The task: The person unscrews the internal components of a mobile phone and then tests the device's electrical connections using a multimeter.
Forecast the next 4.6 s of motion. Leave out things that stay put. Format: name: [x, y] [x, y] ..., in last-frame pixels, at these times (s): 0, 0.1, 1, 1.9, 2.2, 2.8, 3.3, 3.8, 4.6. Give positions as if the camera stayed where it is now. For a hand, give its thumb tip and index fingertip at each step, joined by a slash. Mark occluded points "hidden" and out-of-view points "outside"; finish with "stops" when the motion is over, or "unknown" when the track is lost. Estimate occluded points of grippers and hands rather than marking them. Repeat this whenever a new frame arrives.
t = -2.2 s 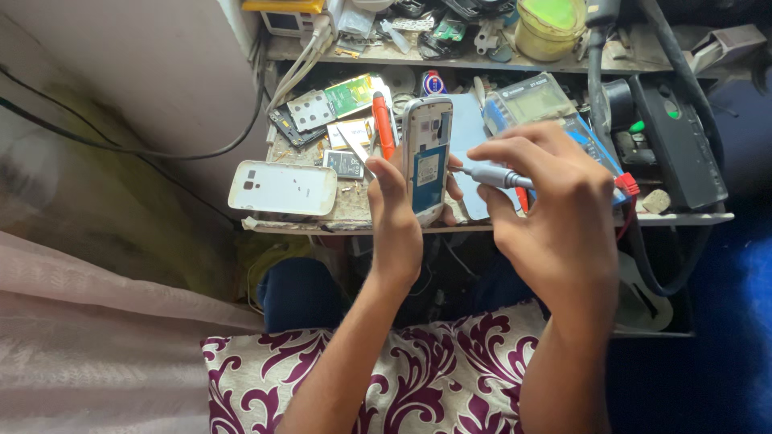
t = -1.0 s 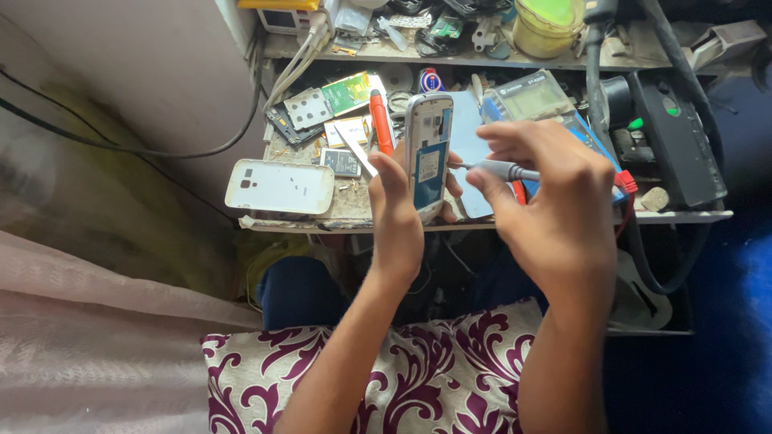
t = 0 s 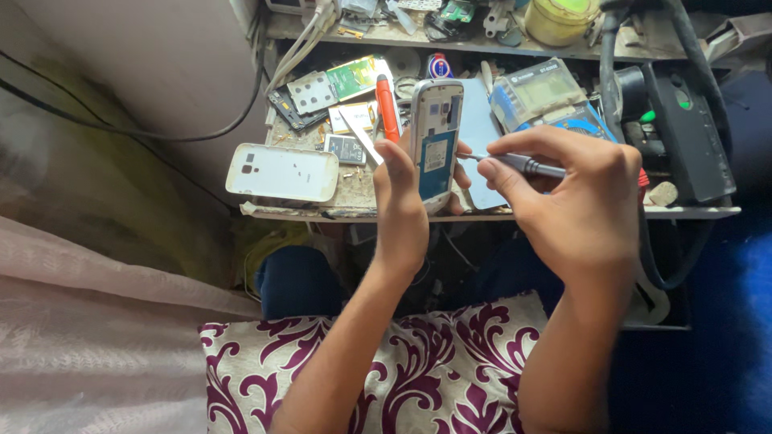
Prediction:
white smartphone with open back: [437, 145] [434, 145] [419, 140] [430, 138] [425, 140] [429, 138] [433, 131] [435, 134] hidden
silver precision screwdriver: [521, 163] [520, 164] [473, 148] [471, 138] [472, 138] [476, 142] [466, 147] [471, 148] [355, 129]
left hand: [379, 147]/[457, 136] [375, 147]/[454, 133] [369, 147]/[442, 129] [398, 162]/[448, 131] [383, 154]/[445, 130] [393, 157]/[447, 129] [415, 169]/[429, 104] [414, 172]/[427, 101] [438, 150]/[455, 151]
right hand: [487, 161]/[492, 143] [490, 162]/[495, 141] [449, 154]/[457, 145] [450, 140]/[461, 149] [451, 139]/[450, 156] [455, 147]/[458, 146] [452, 151]/[466, 150] [449, 151]/[463, 146] [331, 137]/[349, 126]

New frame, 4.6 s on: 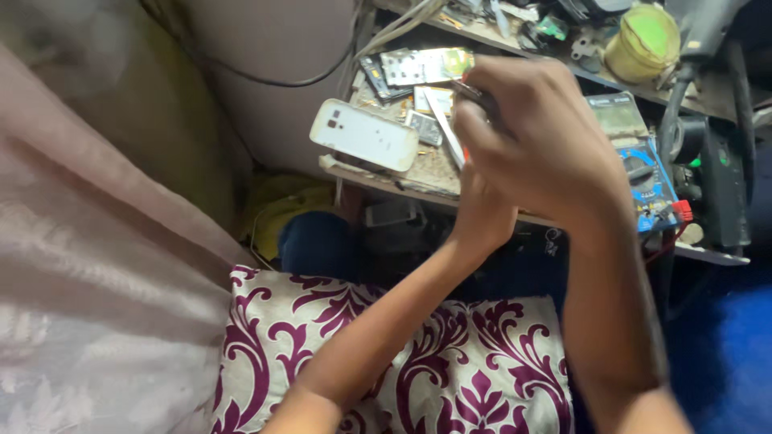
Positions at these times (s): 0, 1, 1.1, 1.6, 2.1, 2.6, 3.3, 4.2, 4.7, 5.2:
white smartphone with open back: hidden [495, 133] [500, 131] [510, 130] [509, 129] [507, 130] [518, 133] [513, 132] [511, 135] [506, 136]
silver precision screwdriver: [485, 105] [585, 189] [602, 195] [568, 213] [571, 216] [570, 213] [561, 218] [574, 221] [571, 222] [568, 224]
left hand: [524, 148]/[533, 154] [434, 119]/[511, 109] [431, 120]/[511, 107] [431, 129]/[519, 106] [435, 136]/[511, 101] [438, 137]/[491, 90] [464, 142]/[505, 96] [455, 145]/[504, 96] [452, 140]/[496, 93] [453, 138]/[513, 129]
right hand: [464, 107]/[474, 102] [567, 190]/[591, 162] [572, 198]/[592, 176] [546, 201]/[550, 195] [551, 195]/[551, 200] [567, 180]/[556, 213] [544, 191]/[546, 216] [543, 202]/[557, 194] [530, 212]/[549, 196] [531, 217]/[547, 196]

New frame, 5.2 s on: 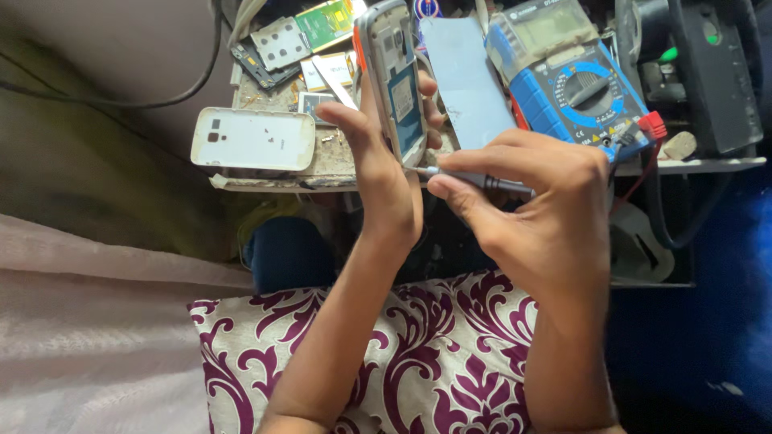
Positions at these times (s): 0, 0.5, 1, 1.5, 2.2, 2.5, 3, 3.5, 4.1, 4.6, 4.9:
white smartphone with open back: [396, 84] [407, 82] [405, 94] [399, 95] [402, 95] stops
silver precision screwdriver: [482, 181] [490, 186] [491, 194] [466, 179] [526, 172] [528, 175] [526, 188] [500, 195] [500, 193] stops
left hand: [321, 112]/[412, 69] [370, 88]/[425, 73] [370, 92]/[374, 34] [365, 90]/[400, 61] [354, 83]/[426, 82] [352, 82]/[434, 80] [354, 83]/[437, 83] [358, 83]/[432, 83] [359, 87]/[437, 90] [358, 85]/[435, 89] [357, 84]/[431, 87]
right hand: [438, 183]/[448, 153] [446, 167]/[454, 159] [449, 184]/[458, 165] [456, 189]/[451, 170] [486, 168]/[499, 144] [495, 172]/[506, 152] [486, 179]/[503, 157] [461, 183]/[477, 161] [473, 161]/[480, 163] [479, 156]/[483, 178] [478, 156]/[482, 178]

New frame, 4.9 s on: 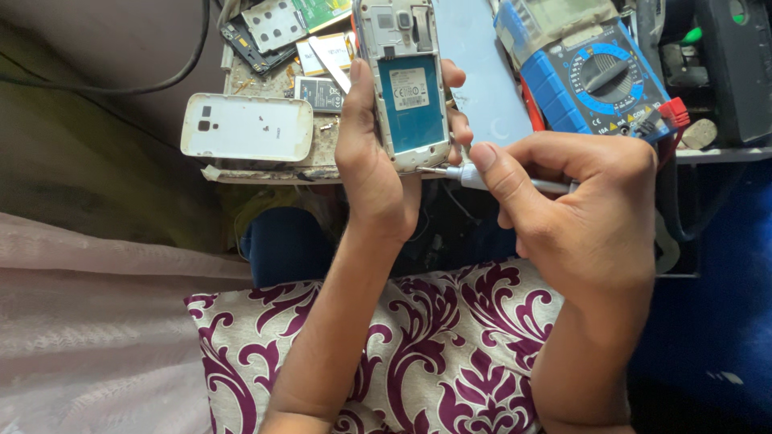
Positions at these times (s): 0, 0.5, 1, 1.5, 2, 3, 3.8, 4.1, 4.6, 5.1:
white smartphone with open back: [405, 81] [404, 81] [404, 81] [411, 86] [410, 89] [406, 96] [391, 95] [385, 90] [389, 90] [397, 90]
silver precision screwdriver: [502, 181] [502, 182] [498, 184] [491, 186] [496, 194] [494, 199] [492, 139] [479, 129] [526, 122] [566, 113]
left hand: [350, 66]/[431, 67] [348, 68]/[432, 69] [351, 77]/[427, 77] [358, 77]/[434, 92] [354, 77]/[428, 85] [347, 82]/[425, 90] [328, 82]/[402, 75] [322, 80]/[393, 62] [321, 74]/[409, 68] [326, 72]/[425, 69]
right hand: [483, 144]/[487, 168] [483, 147]/[488, 162] [468, 149]/[482, 156] [462, 193]/[462, 161] [459, 168]/[470, 160] [467, 202]/[462, 172] [438, 152]/[521, 84] [434, 158]/[522, 88] [461, 132]/[599, 53] [493, 133]/[629, 67]

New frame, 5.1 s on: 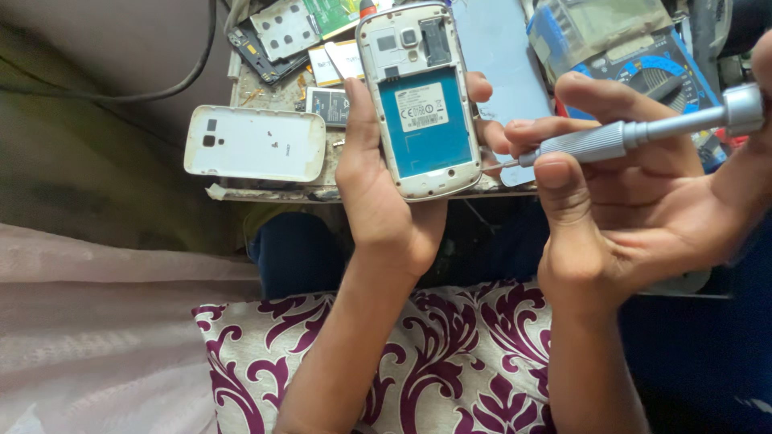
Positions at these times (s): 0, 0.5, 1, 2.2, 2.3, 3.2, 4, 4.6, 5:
silver precision screwdriver: [622, 137] [611, 144] [588, 155] [596, 152] [590, 159] [576, 158] [581, 180] [591, 185] [606, 185]
left hand: [340, 81]/[452, 77] [339, 81]/[452, 77] [338, 90]/[447, 78] [355, 99]/[461, 85] [358, 104]/[459, 86] [379, 108]/[468, 92] [372, 106]/[462, 84] stops
right hand: [530, 154]/[711, 87] [537, 156]/[702, 100] [540, 158]/[655, 114] [542, 150]/[634, 120] [542, 145]/[614, 133] [552, 159]/[572, 149] [560, 187]/[576, 146] [553, 184]/[574, 158] [554, 170]/[598, 155]

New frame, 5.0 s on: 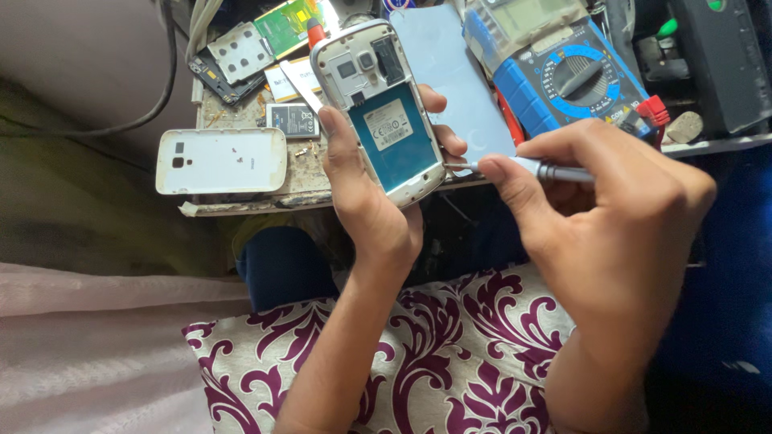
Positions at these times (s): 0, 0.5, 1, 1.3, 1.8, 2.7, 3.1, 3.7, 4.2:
silver precision screwdriver: [534, 170] [544, 174] [538, 172] [532, 178] [543, 173] [566, 152] [551, 157] stops
right hand: [490, 162]/[524, 145] [499, 160]/[532, 145] [490, 165]/[525, 130] [502, 187]/[515, 151] [502, 173]/[527, 136] [537, 147]/[562, 120] [519, 156]/[543, 126] [518, 152]/[542, 125] [515, 153]/[538, 131]

